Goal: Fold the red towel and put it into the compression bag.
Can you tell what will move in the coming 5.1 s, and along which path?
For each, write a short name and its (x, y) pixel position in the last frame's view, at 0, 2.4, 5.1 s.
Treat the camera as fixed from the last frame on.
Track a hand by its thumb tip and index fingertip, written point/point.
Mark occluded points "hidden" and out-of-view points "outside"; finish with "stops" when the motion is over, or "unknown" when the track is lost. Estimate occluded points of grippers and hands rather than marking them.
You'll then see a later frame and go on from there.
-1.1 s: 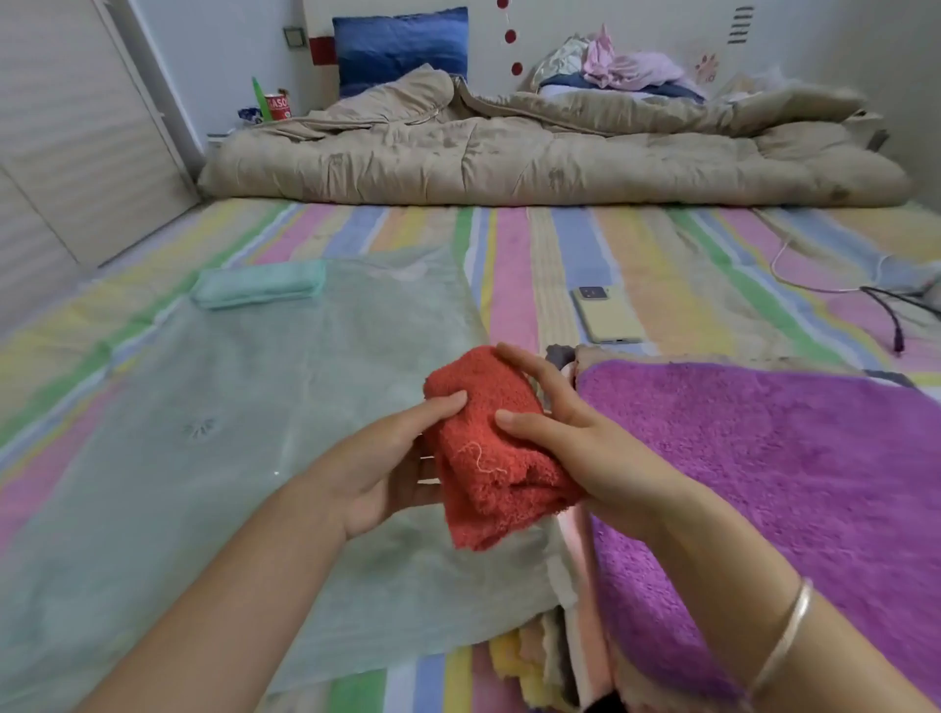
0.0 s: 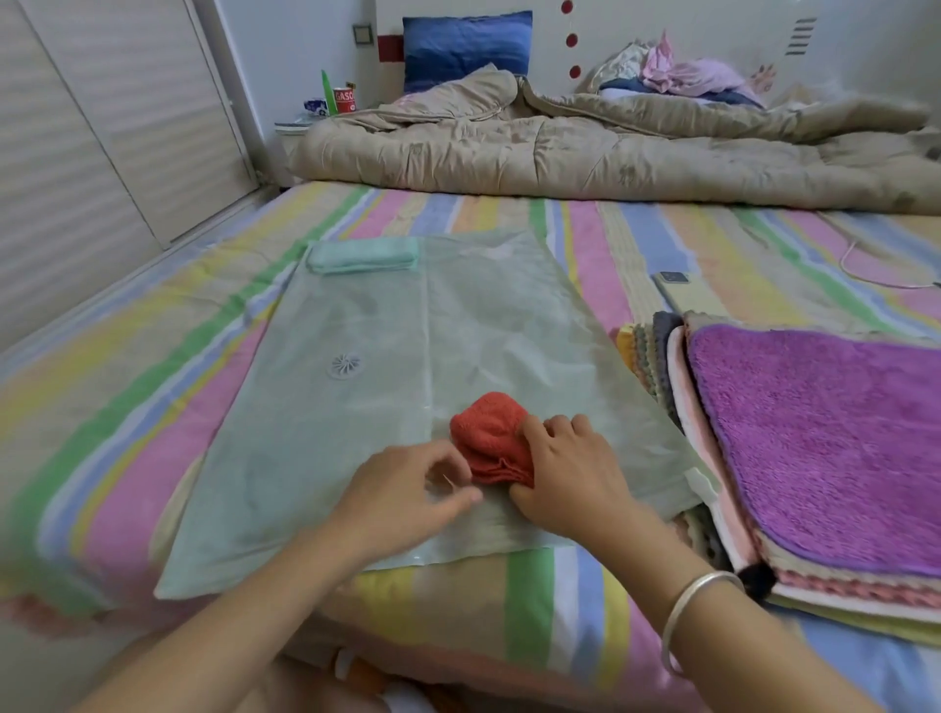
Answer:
red towel: (494, 438) (462, 365) (439, 251)
left hand: (481, 493)/(465, 481) (413, 355)/(404, 325) (421, 274)/(419, 268)
right hand: (515, 473)/(522, 420) (457, 373)/(471, 349) (445, 294)/(464, 289)

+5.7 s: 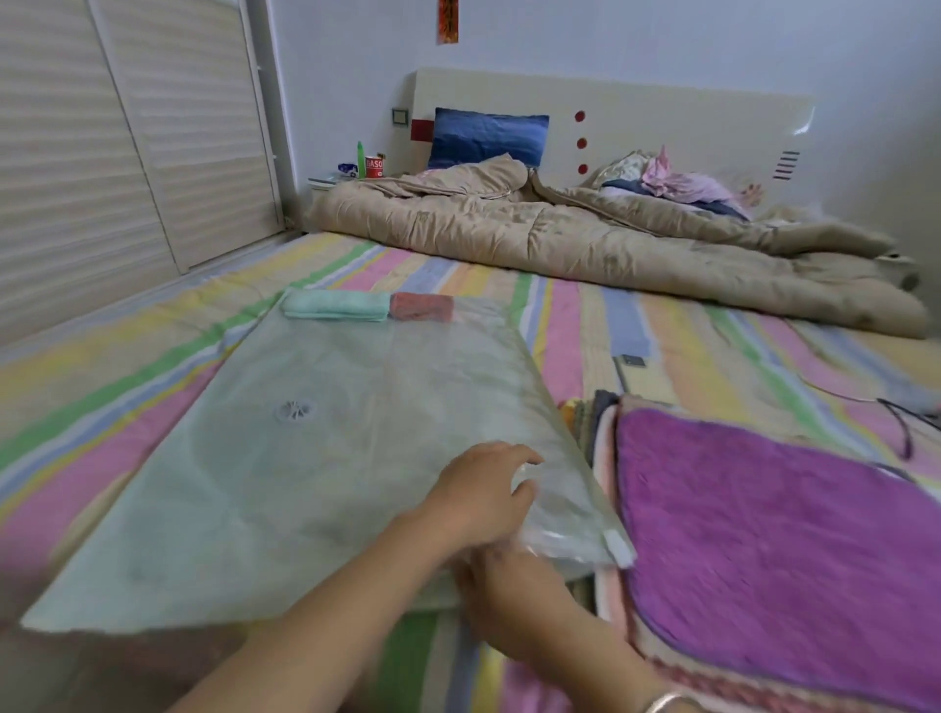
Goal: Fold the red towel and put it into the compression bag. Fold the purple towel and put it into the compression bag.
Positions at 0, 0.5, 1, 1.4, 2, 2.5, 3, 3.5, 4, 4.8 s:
purple towel: (794, 551) (794, 551) (758, 533) (732, 531) (712, 521) (692, 514) (678, 519) (719, 541) (715, 537) (702, 530)
left hand: (534, 471)/(541, 446) (620, 562)/(629, 551) (725, 623)/(740, 621) (702, 517)/(692, 527) (683, 471)/(668, 470) (668, 458)/(668, 431) (676, 442)/(668, 421) (659, 518)/(689, 519) (641, 506)/(662, 527) (828, 490)/(841, 489)
right hand: (469, 564)/(459, 562) (795, 672)/(794, 658) (824, 665)/(814, 678) (860, 598)/(935, 610) outside (938, 521)/(899, 482) (874, 482)/(870, 451) outside outside outside

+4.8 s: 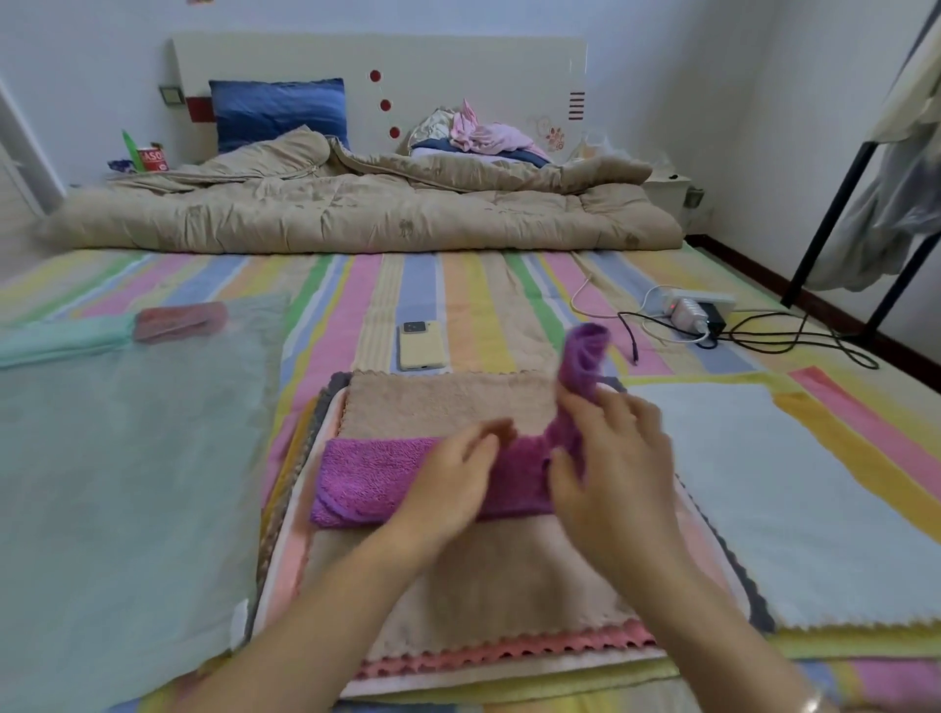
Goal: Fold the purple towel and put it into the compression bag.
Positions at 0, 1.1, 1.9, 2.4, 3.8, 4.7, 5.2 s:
purple towel: (493, 473) (438, 470) (388, 463) (410, 482) (186, 554) (157, 617) (179, 517)
clear plastic compression bag: (118, 478) (118, 478) (118, 478) (118, 478) (118, 478) outside outside
left hand: (492, 427)/(514, 420) (349, 444)/(336, 398) (274, 390)/(334, 389) (349, 456)/(322, 475) outside outside outside
right hand: (564, 446)/(560, 393) (426, 498)/(433, 451) (339, 450)/(336, 451) (371, 451)/(402, 445) outside/(86, 576) outside outside

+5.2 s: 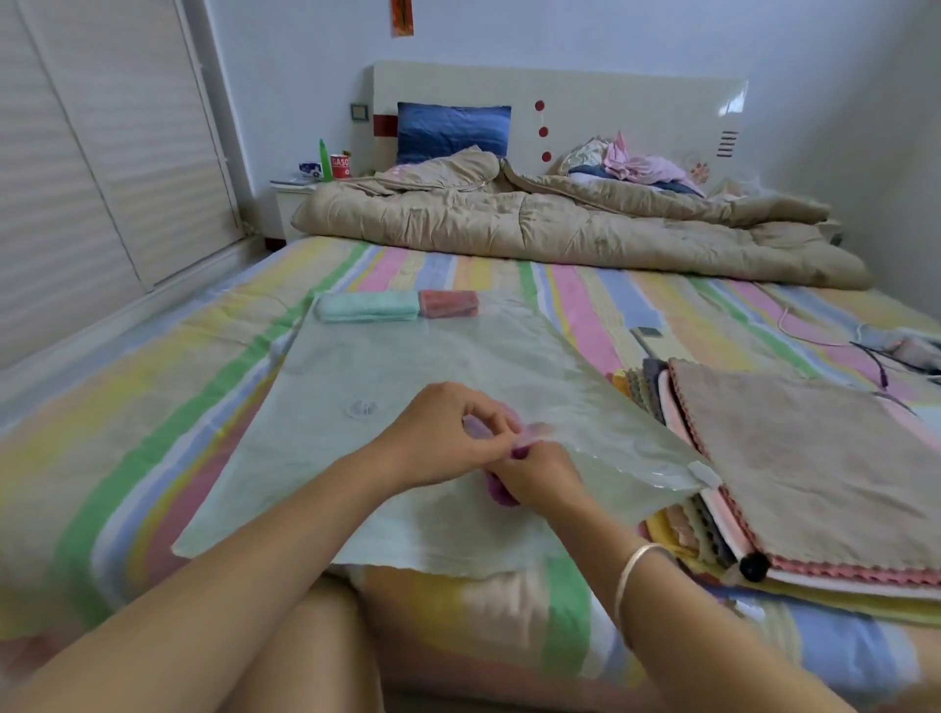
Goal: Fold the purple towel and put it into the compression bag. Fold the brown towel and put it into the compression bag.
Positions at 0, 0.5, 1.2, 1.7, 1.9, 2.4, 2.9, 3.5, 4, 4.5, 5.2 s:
purple towel: (501, 456) (498, 371) (506, 311) (510, 312) (508, 314) (503, 310) stops
brown towel: (816, 463) (816, 463) (816, 463) (816, 463) (816, 463) (816, 463) (816, 463) (816, 463) (816, 463) (810, 471) (781, 447)
clear plastic compression bag: (434, 419) (454, 432) (407, 406) (418, 409) (414, 413) (409, 411) (432, 442) (404, 440) (396, 424) stops
left hand: (514, 436)/(510, 450) (481, 292)/(486, 304) (471, 331)/(474, 317) (471, 336)/(474, 327) (472, 341)/(478, 328) (470, 341)/(476, 325) (460, 352)/(465, 347) (600, 485)/(581, 444) (859, 556)/(835, 534) (823, 544)/(813, 538) (754, 415)/(761, 423)
right hand: (479, 449)/(503, 478) (478, 355)/(504, 356) (493, 304)/(499, 308) (476, 334)/(489, 317) (480, 340)/(486, 321) unknown

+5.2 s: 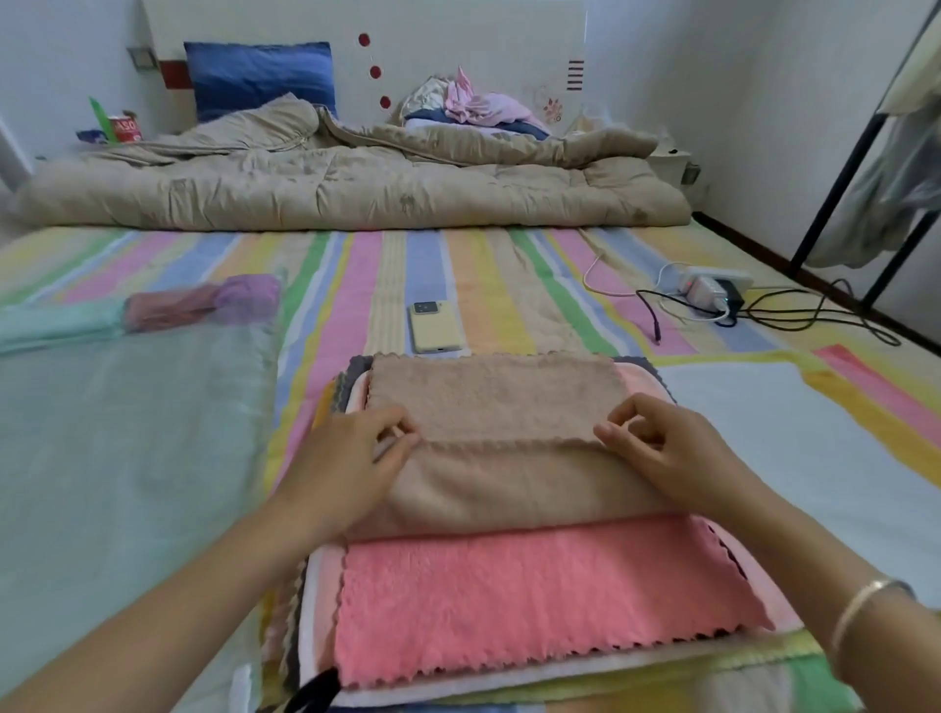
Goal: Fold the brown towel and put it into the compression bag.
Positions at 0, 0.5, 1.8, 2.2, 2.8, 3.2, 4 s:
brown towel: (507, 448) (516, 440) (510, 415) (507, 409) (454, 404) (457, 410) (468, 412)
left hand: (418, 434)/(421, 445) (423, 362)/(398, 372) (494, 408)/(487, 357) (432, 397)/(418, 357) (389, 371)/(394, 391) (390, 384)/(384, 394) (390, 394)/(354, 378)
right hand: (594, 428)/(610, 441) (610, 353)/(606, 376) (610, 463)/(600, 422) (581, 436)/(590, 400) (439, 456)/(390, 442) (486, 400)/(486, 369) (457, 390)/(474, 400)

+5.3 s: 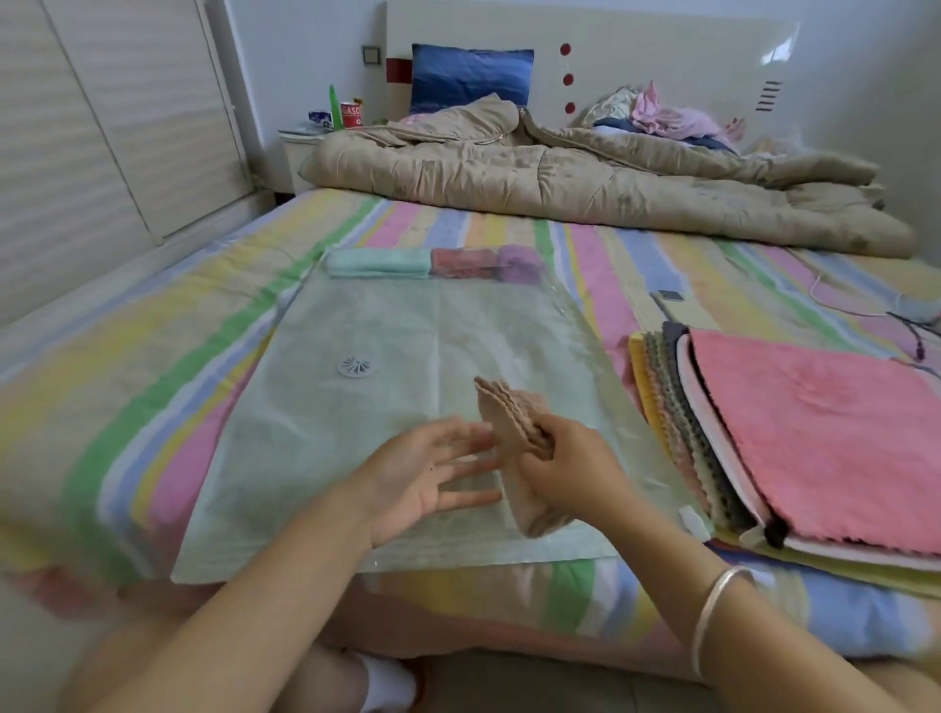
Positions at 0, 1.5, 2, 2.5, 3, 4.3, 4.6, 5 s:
brown towel: (522, 453) (478, 439) (404, 328) (385, 294) (365, 300) (347, 290) stops
clear plastic compression bag: (434, 404) (445, 367) (455, 398) (478, 377) (482, 379) (473, 376) (468, 386) (440, 401)
left hand: (466, 413)/(495, 432) (453, 356)/(453, 370) (304, 292)/(320, 300) (297, 313)/(308, 309) (274, 309)/(292, 309) (282, 335)/(294, 309) (281, 343)/(296, 325) (416, 358)/(435, 328)
right hand: (522, 453)/(525, 451) (477, 423)/(470, 433) (394, 297)/(393, 320) (355, 297)/(372, 289) (321, 323)/(342, 284) (305, 309)/(318, 281) (332, 333)/(352, 314) (378, 418)/(409, 381)

